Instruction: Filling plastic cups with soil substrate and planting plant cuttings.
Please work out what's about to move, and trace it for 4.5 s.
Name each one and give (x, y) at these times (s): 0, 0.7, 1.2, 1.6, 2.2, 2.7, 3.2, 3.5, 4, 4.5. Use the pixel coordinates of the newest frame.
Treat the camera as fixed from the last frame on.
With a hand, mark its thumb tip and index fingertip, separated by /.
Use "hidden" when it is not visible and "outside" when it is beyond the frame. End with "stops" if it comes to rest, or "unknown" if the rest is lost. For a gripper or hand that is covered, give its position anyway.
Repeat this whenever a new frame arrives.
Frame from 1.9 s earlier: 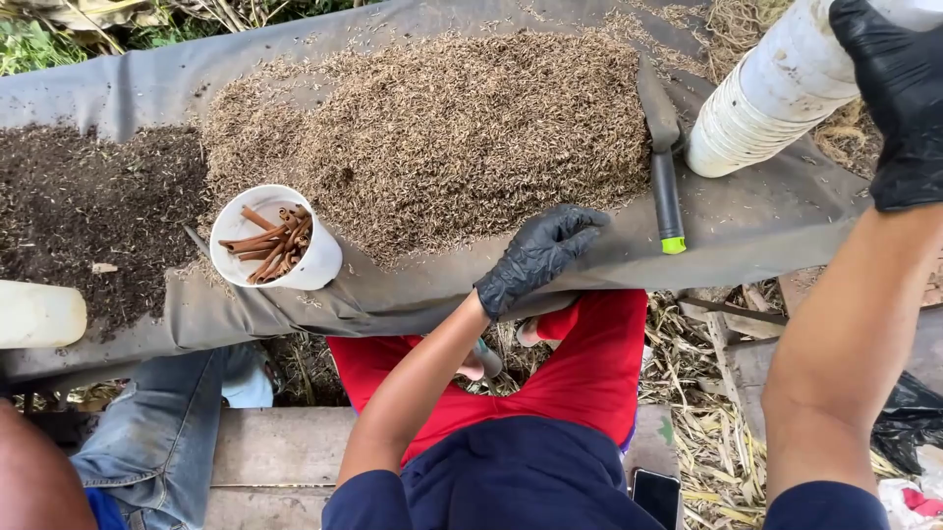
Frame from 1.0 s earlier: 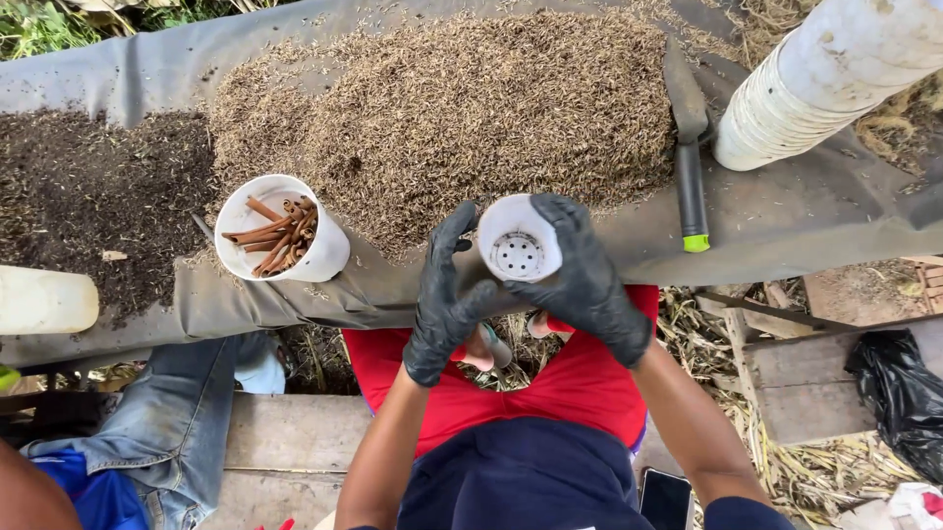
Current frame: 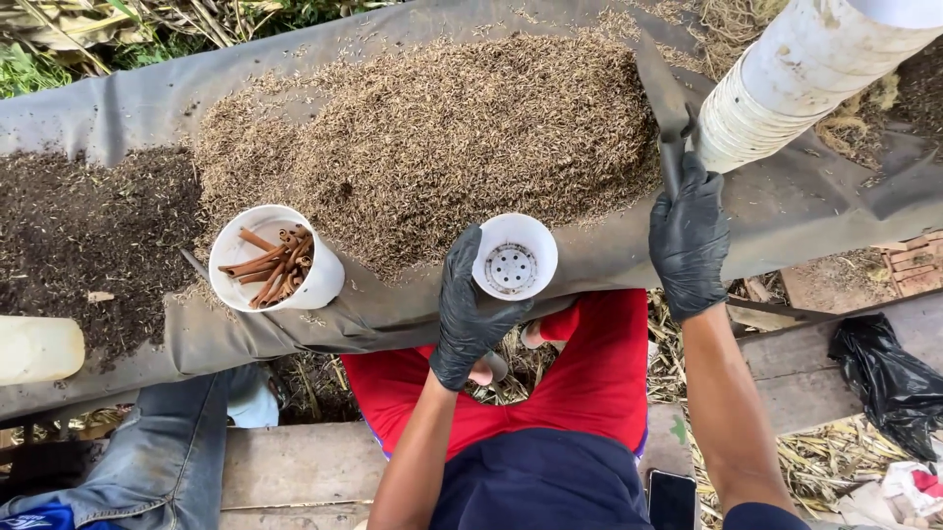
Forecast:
white plastic cup with drainage holes: (514, 258) (513, 256) (511, 255) (510, 258) (509, 258) (513, 256) (512, 255) (512, 257) (525, 246) (507, 180)
gray garden trowel with green accents: (670, 135) (614, 99) (551, 113) (490, 118) (432, 150) (722, 233) (637, 183) (632, 178) (663, 180) (626, 149)
left hand: (537, 295)/(474, 232) (532, 292)/(473, 238) (525, 291)/(472, 236) (525, 293)/(470, 240) (525, 297)/(457, 234) (535, 292)/(463, 231) (529, 290)/(466, 233) (535, 295)/(460, 235) (547, 277)/(475, 210) (548, 206)/(443, 141)
right hand: (667, 194)/(688, 153) (654, 136)/(637, 103) (593, 133)/(568, 112) (526, 137)/(500, 118) (481, 161)/(454, 144) (791, 288)/(770, 243) (666, 219)/(675, 214) (658, 202)/(663, 202) (706, 217)/(699, 212) (712, 161)/(680, 130)

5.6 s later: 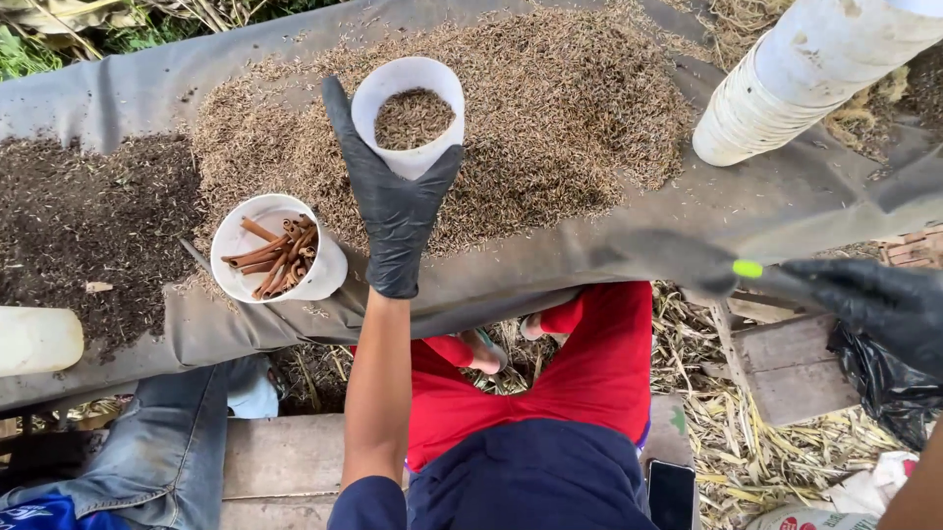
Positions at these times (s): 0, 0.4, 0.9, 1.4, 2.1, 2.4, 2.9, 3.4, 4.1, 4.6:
white plastic cup with drainage holes: (410, 115) (438, 149) (507, 233) (530, 217) (511, 220) (496, 225) (461, 244) (474, 247) (516, 225) (506, 214)
gray garden trowel with green accents: (729, 269) (651, 205) (635, 175) (668, 166) (668, 146) (699, 234) (644, 249) (638, 183) (636, 189) (697, 172)
left hand: (457, 143)/(333, 89) (481, 178)/(360, 117) (532, 267)/(442, 190) (560, 248)/(473, 173) (543, 244)/(443, 186) (528, 251)/(442, 198) (498, 271)/(411, 224) (508, 275)/(417, 231) (546, 252)/(453, 190) (538, 244)/(444, 190)
right hand: (821, 284)/(801, 253) (741, 230)/(670, 216) (680, 206)/(680, 183) (753, 184)/(738, 158) (753, 171)/(768, 152) (799, 248)/(775, 220) (725, 275)/(703, 244) (700, 221)/(694, 185) (728, 223)/(716, 174) (770, 221)/(768, 178)

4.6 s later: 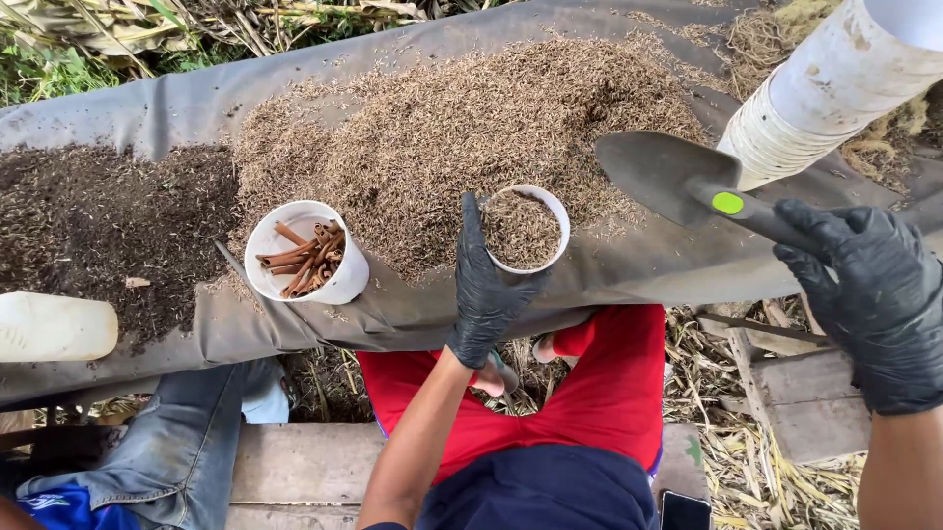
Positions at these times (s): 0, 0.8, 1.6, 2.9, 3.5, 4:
white plastic cup with drainage holes: (523, 230) (520, 249) (547, 234) (546, 245) (501, 260) (524, 252)
gray garden trowel with green accents: (710, 196) (647, 210) (654, 225) (674, 132) (673, 135) (667, 137)
left hand: (553, 260)/(465, 204) (541, 284)/(493, 233) (570, 263)/(502, 197) (567, 280)/(515, 211) (525, 289)/(456, 220) (548, 287)/(480, 216)
right hand: (783, 246)/(781, 203) (704, 256)/(709, 223) (744, 270)/(731, 228) (689, 198)/(702, 167) (678, 216)/(708, 168) (629, 243)/(648, 200)

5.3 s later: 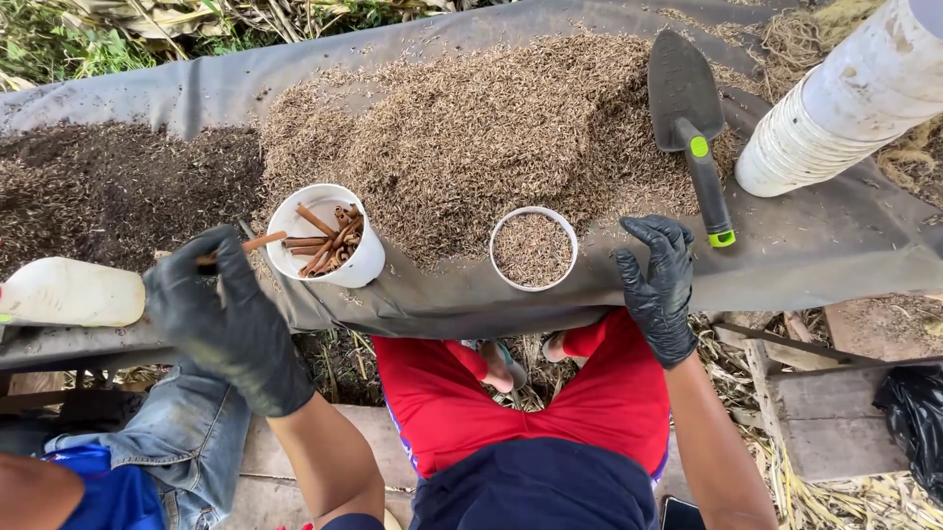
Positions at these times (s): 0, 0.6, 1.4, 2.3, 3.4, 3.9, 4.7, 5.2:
brown cinnamon-like stick cutting: (248, 246) (513, 249) (568, 238) (548, 239) (536, 239) (541, 246) (530, 238) (533, 241)
left hand: (245, 233)/(235, 230) (519, 216)/(511, 208) (550, 284)/(510, 215) (552, 282)/(505, 218) (553, 281)/(507, 219) (550, 280)/(504, 222) (550, 282)/(502, 222) (540, 294)/(529, 239)
right hand: (618, 247)/(625, 222) (606, 238)/(617, 215) (558, 229)/(555, 223) (541, 228)/(538, 238) (529, 232)/(534, 238) (535, 245)/(538, 247) (524, 244)/(523, 234) (553, 289)/(542, 272)

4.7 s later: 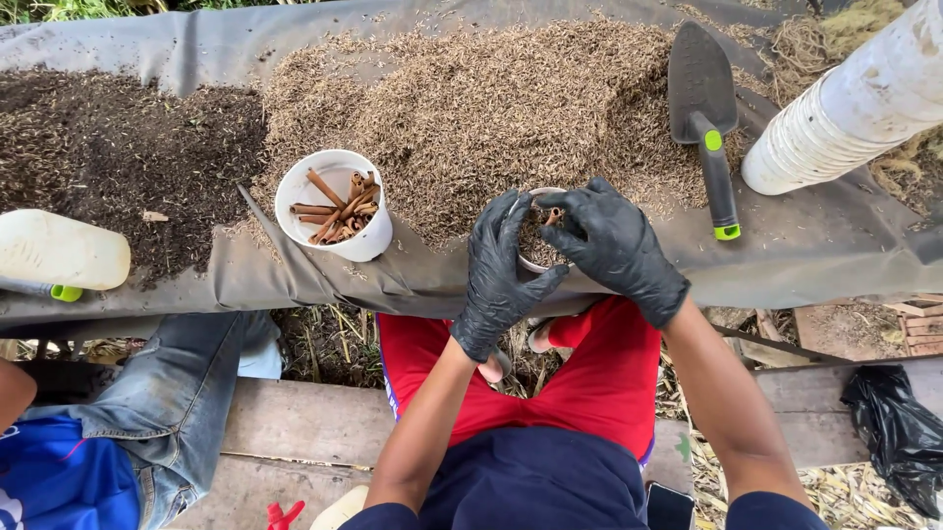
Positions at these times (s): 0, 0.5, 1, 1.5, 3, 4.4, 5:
left hand: (568, 263)/(526, 199) (557, 274)/(552, 218) (553, 271)/(548, 213) (557, 287)/(551, 235) (555, 270)/(542, 229) (547, 273)/(544, 217) (552, 273)/(551, 213)
right hand: (545, 223)/(545, 213) (572, 270)/(561, 252) (563, 262)/(555, 209) (565, 290)/(556, 243) (561, 277)/(560, 233) (563, 269)/(551, 222) (554, 272)/(548, 221)

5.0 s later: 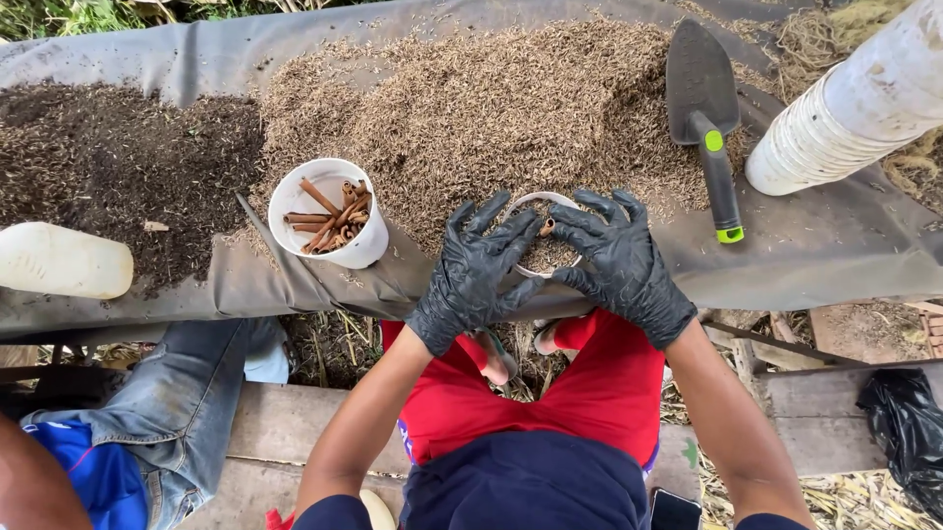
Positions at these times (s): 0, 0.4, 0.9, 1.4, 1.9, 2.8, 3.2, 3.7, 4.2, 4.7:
left hand: (547, 281)/(545, 220) (552, 315)/(551, 254) (545, 297)/(536, 243) (544, 258)/(555, 221) (548, 299)/(541, 251) (544, 272)/(533, 271) (541, 277)/(533, 247) (547, 303)/(543, 228) (550, 265)/(550, 211) (544, 290)/(537, 247)
right hand: (550, 279)/(544, 228) (553, 296)/(551, 250) (558, 281)/(555, 248) (548, 291)/(542, 228) (562, 293)/(562, 244) (547, 281)/(560, 271) (554, 278)/(563, 251) (559, 283)/(547, 221) (541, 282)/(542, 221) (555, 274)/(571, 246)

